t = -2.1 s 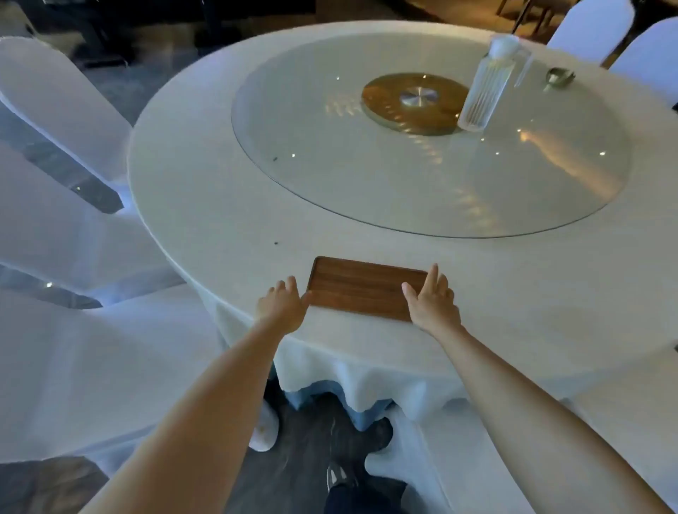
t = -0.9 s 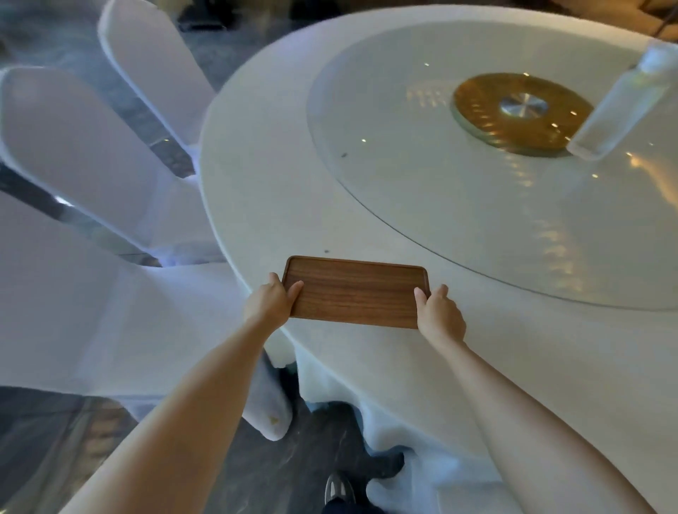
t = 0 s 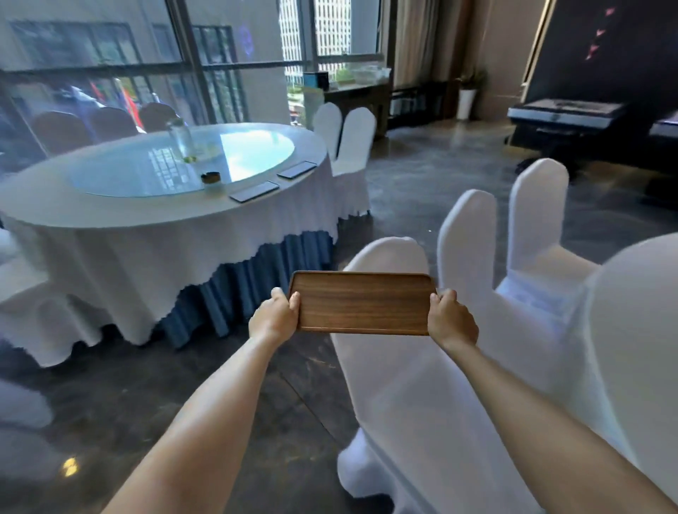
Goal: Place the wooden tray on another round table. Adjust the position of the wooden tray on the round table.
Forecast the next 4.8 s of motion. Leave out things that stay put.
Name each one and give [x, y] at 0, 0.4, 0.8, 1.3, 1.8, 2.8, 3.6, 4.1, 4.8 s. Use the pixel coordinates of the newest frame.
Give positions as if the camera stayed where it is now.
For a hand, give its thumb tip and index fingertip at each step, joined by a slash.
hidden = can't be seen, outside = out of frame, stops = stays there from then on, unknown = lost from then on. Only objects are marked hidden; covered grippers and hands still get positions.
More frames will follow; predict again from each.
brown wooden tray: [362, 303] [260, 238] [246, 204] [249, 184] [253, 181] [255, 189] stops
dark brown wooden tray: [297, 170] [297, 170] [297, 170] [297, 170] [297, 170] [297, 170] [297, 170] [297, 172] [275, 169]
left hand: [292, 289]/[279, 301] [198, 232]/[195, 245] [201, 204]/[200, 216] [215, 185]/[215, 197] [224, 186]/[226, 197] [231, 197]/[233, 206] [267, 169]/[265, 177] [282, 176]/[278, 184] [254, 173]/[253, 181]
right hand: [436, 292]/[441, 303] [318, 226]/[326, 234] [289, 192]/[295, 200] [282, 172]/[286, 179] [277, 170]/[281, 176] [272, 182]/[275, 186] [298, 159]/[303, 163] [311, 164]/[315, 167] [290, 160]/[295, 166]

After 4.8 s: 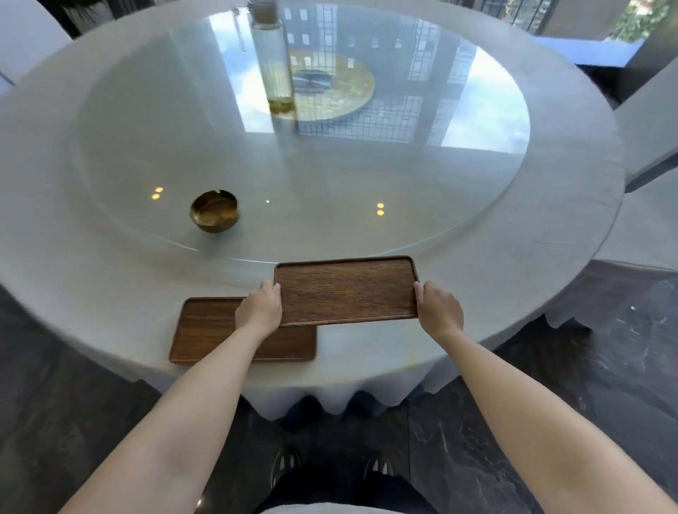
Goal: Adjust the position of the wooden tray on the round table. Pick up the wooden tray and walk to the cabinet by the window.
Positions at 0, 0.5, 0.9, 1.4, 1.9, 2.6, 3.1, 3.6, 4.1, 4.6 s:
dark brown wooden tray: [346, 290] [247, 317] [247, 327] [248, 329] [251, 328] [358, 303] outside outside outside outside
left hand: [274, 281]/[267, 295] [171, 305]/[173, 317] [175, 314]/[175, 323] [177, 317]/[177, 327] [204, 320]/[189, 324] [319, 281]/[297, 288] [640, 272]/[574, 273] outside outside outside
right hand: [418, 281]/[422, 302] [317, 308]/[322, 328] [314, 320]/[318, 338] [316, 322]/[324, 337] [306, 320]/[321, 332] [420, 319]/[428, 335] outside outside outside outside

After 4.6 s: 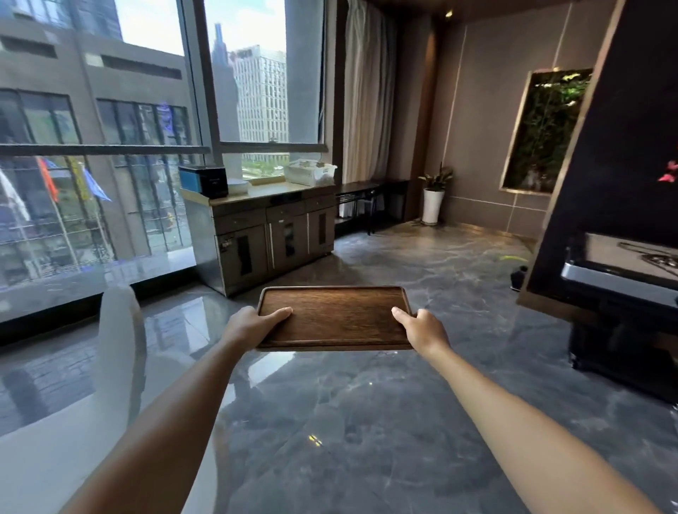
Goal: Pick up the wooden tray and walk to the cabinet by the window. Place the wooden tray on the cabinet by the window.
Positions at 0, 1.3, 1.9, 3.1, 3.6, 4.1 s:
dark brown wooden tray: [334, 316] [319, 195] [307, 184] [278, 177] [266, 182] [263, 184]
left hand: [291, 307]/[273, 328] [305, 191]/[298, 199] [296, 181]/[290, 188] [271, 176]/[267, 182] [259, 181]/[254, 186] [256, 184]/[254, 188]
right hand: [394, 306]/[406, 325] [337, 191]/[341, 198] [321, 181]/[324, 187] [286, 175]/[289, 178] [274, 179]/[277, 181] [271, 182]/[273, 185]

